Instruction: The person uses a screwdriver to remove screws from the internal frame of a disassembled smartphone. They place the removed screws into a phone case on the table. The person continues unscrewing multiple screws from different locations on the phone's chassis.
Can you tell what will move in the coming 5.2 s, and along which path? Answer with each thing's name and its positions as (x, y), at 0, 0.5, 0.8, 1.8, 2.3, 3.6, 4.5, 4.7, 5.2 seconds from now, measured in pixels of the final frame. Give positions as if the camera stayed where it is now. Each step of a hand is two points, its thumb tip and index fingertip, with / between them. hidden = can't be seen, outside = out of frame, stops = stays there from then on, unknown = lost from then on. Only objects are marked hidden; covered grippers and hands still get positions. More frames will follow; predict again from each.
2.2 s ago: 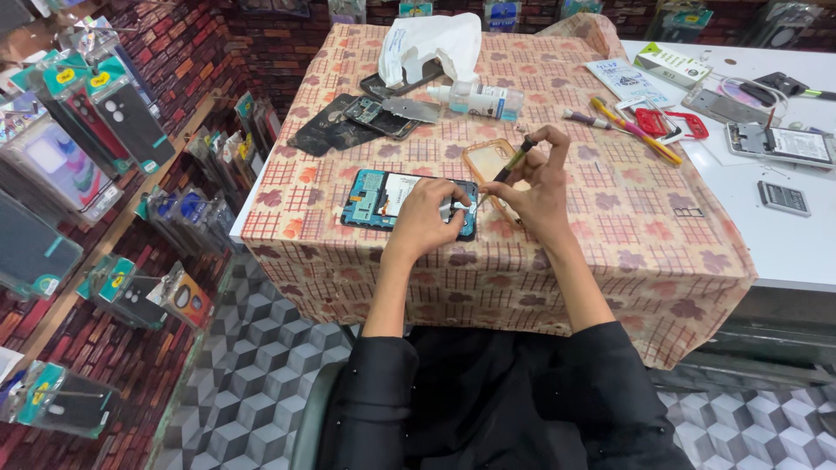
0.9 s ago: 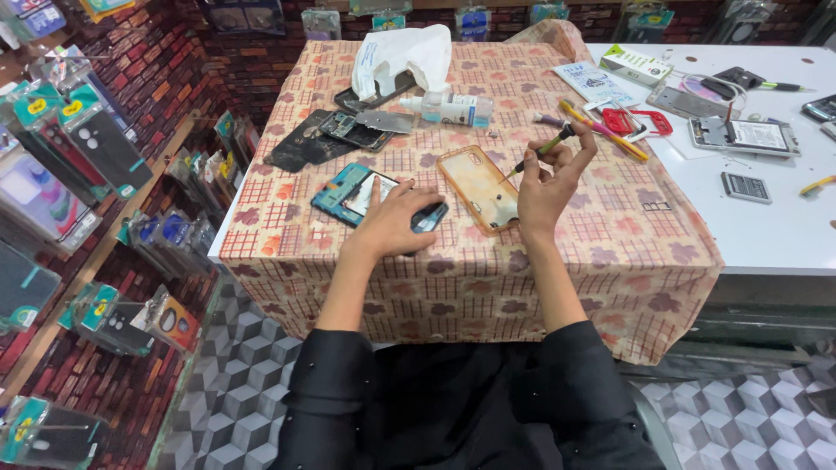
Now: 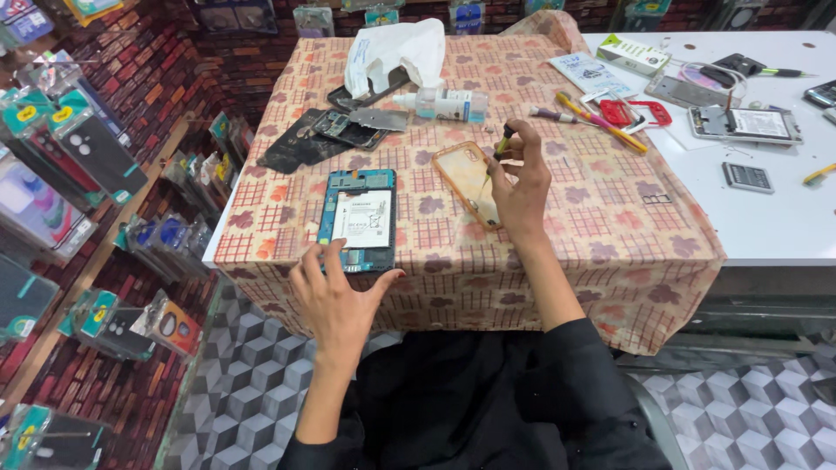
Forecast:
opened teal smartphone with white battery: (359, 219) (380, 199) stops
green and black screwdriver: (502, 148) (500, 141) (437, 181) (530, 168) (526, 184) (526, 180) (457, 177) (437, 186) (415, 189)
left hand: (392, 274)/(338, 247) (393, 280)/(382, 251) (373, 275)/(366, 245) (380, 283)/(380, 235) (371, 281)/(381, 237) (363, 286)/(373, 241) (370, 283)/(371, 239) (371, 281)/(368, 240) (374, 288)/(376, 236)
right hand: (491, 159)/(511, 122) (489, 147)/(527, 110) (429, 192)/(456, 148) (514, 175)/(565, 138) (510, 199)/(552, 154) (523, 177)/(563, 156) (454, 191)/(477, 149) (424, 203)/(456, 152) (408, 211)/(427, 159)

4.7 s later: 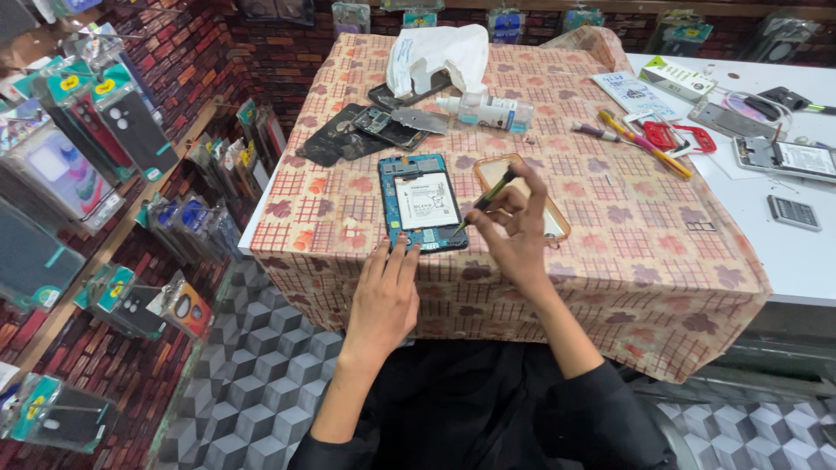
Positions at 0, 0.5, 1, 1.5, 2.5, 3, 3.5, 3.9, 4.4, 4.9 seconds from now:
green and black screwdriver: (489, 197) (466, 198) (465, 195) (457, 190) (452, 197) (450, 197) (457, 204) (466, 199) (600, 184) (597, 199)
left hand: (410, 287)/(413, 245) (412, 294)/(421, 242) (414, 294)/(422, 241) (415, 295)/(423, 241) (429, 283)/(429, 240) (426, 286)/(433, 241) (437, 246)/(434, 238) (439, 242)/(434, 233) (447, 235)/(439, 230) (520, 224)/(516, 220)
right hand: (473, 213)/(513, 166) (455, 220)/(483, 170) (453, 216)/(483, 171) (438, 217)/(461, 165) (449, 216)/(464, 174) (448, 217)/(457, 176) (452, 220)/(470, 175) (459, 215)/(482, 170) (589, 187)/(652, 164) (592, 199)/(644, 183)

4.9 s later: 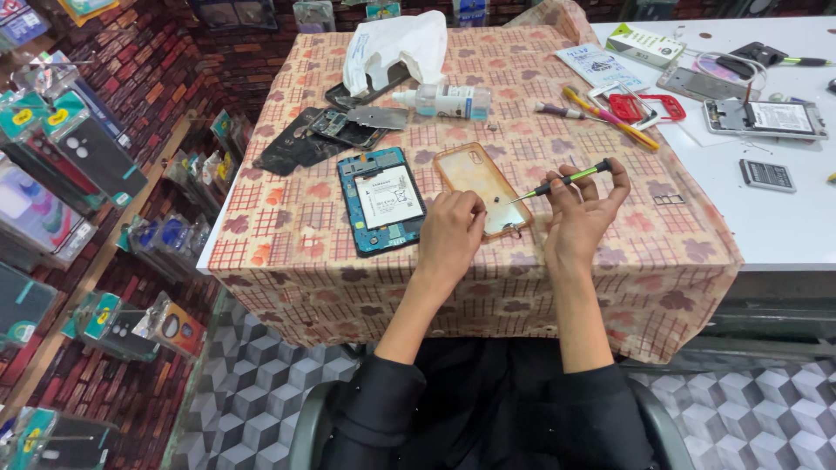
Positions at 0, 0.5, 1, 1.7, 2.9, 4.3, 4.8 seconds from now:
opened teal smartphone with white battery: (384, 201) (384, 201) (384, 201) (384, 201) (374, 203) (451, 174) (451, 162)
green and black screwdriver: (562, 181) (563, 184) (552, 184) (513, 172) (528, 121) (466, 166) (478, 173)
clear orange-edged phone case: (482, 189) (482, 189) (482, 189) (479, 188) (510, 155) (517, 118) (517, 118)
left hand: (482, 215)/(477, 212) (435, 186)/(428, 179) (437, 182)/(431, 181) (486, 187)/(484, 178) (330, 196)/(332, 149) (449, 198)/(467, 168) (445, 202)/(460, 198)
right hand: (556, 183)/(609, 161) (554, 187)/(610, 162) (553, 177)/(580, 150) (506, 191)/(496, 164) (526, 135)/(517, 116) (468, 195)/(467, 139) (482, 203)/(486, 141)

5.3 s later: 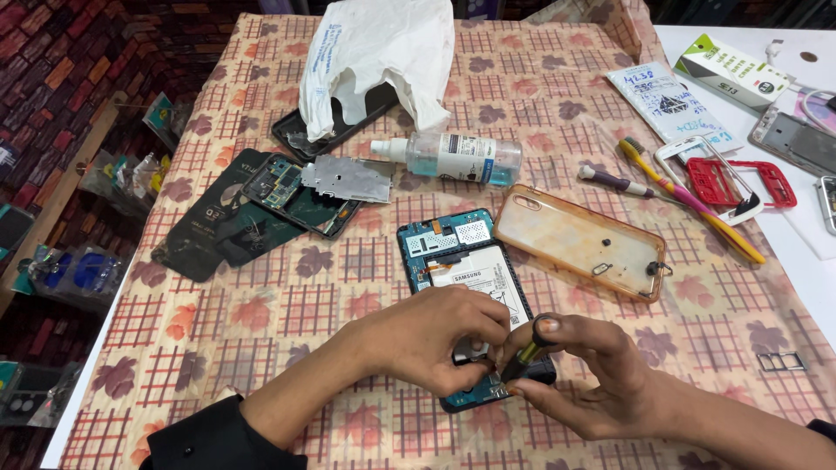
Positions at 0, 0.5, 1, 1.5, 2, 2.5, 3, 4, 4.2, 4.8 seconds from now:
opened teal smartphone with white battery: (472, 305) (472, 305) (472, 305) (472, 305) (472, 305) (472, 305) (472, 305) (472, 305) (472, 305) (452, 318)
green and black screwdriver: (524, 354) (525, 351) (523, 407) (530, 380) (536, 384) (530, 360) (545, 351) (545, 297) (552, 302) (611, 188)
left hand: (474, 375)/(487, 360) (480, 385)/(483, 365) (469, 378)/(492, 364) (485, 421)/(500, 382) (475, 412)/(501, 380) (484, 413)/(487, 385) (493, 408)/(486, 379) (509, 325)/(492, 296) (511, 330)/(500, 301) (516, 356)/(502, 340)
right hand: (519, 390)/(547, 330) (521, 391)/(544, 327) (532, 420)/(538, 410) (541, 415)/(552, 382) (546, 406)/(556, 389) (539, 421)/(554, 348) (537, 386)/(572, 325) (531, 333)/(534, 315) (538, 327)/(553, 319) (603, 238)/(601, 212)

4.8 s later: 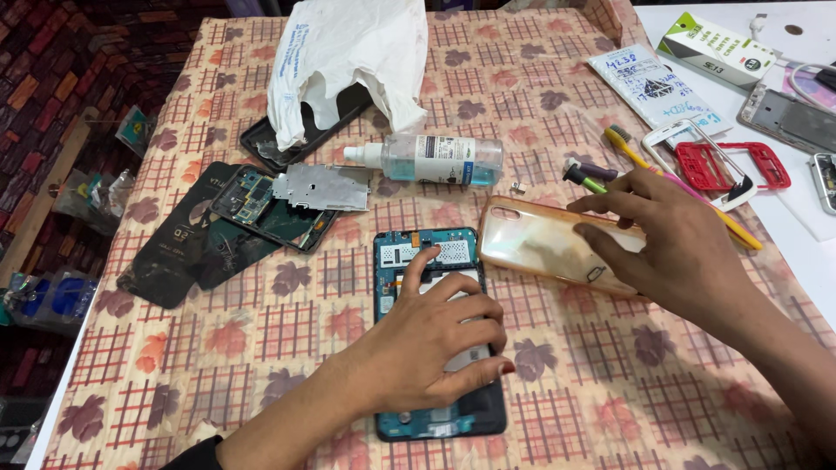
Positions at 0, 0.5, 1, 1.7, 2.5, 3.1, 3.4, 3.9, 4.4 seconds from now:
opened teal smartphone with white battery: (435, 332) (397, 346) (457, 365) (467, 380) (466, 381) (468, 379) (462, 376) (444, 359) (440, 365)
green and black screwdriver: (594, 185) (602, 191) (598, 214) (573, 244) (573, 244) (567, 262) (566, 271) (571, 267) (572, 265)
left hand: (502, 370)/(489, 352) (433, 277)/(389, 221) (496, 367)/(479, 256) (498, 384)/(502, 318) (502, 402)/(501, 321) (489, 464)/(512, 325) (477, 443)/(510, 322) (447, 431)/(500, 310) (516, 289)/(524, 279)
right hand: (589, 239)/(586, 211) (568, 298)/(597, 211) (592, 243)/(603, 176) (556, 273)/(605, 216) (553, 276)/(603, 219) (557, 292)/(597, 242) (559, 306)/(606, 245) (577, 285)/(607, 244) (577, 281)/(614, 241)

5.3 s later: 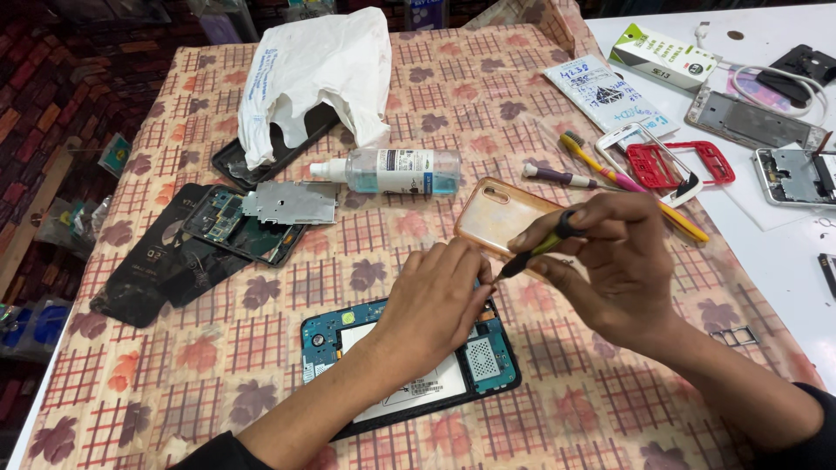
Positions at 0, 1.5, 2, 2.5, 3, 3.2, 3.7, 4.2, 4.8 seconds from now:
green and black screwdriver: (538, 247) (541, 211) (552, 205) (529, 229) (530, 238) (530, 238) (528, 238) (525, 242) (497, 260)
left hand: (485, 292)/(478, 275) (501, 251)/(505, 236) (454, 305)/(451, 283) (465, 316)/(456, 285) (467, 315)/(461, 285) (467, 315)/(461, 284) (469, 316)/(463, 285) (467, 314)/(474, 280) (468, 315)/(463, 275)
right hand: (540, 264)/(580, 220) (543, 218)/(572, 178) (552, 214)/(593, 167) (535, 237)/(570, 191) (532, 248)/(572, 203) (532, 249)/(571, 203) (531, 250)/(569, 204) (528, 255)/(564, 208) (500, 289)/(515, 245)

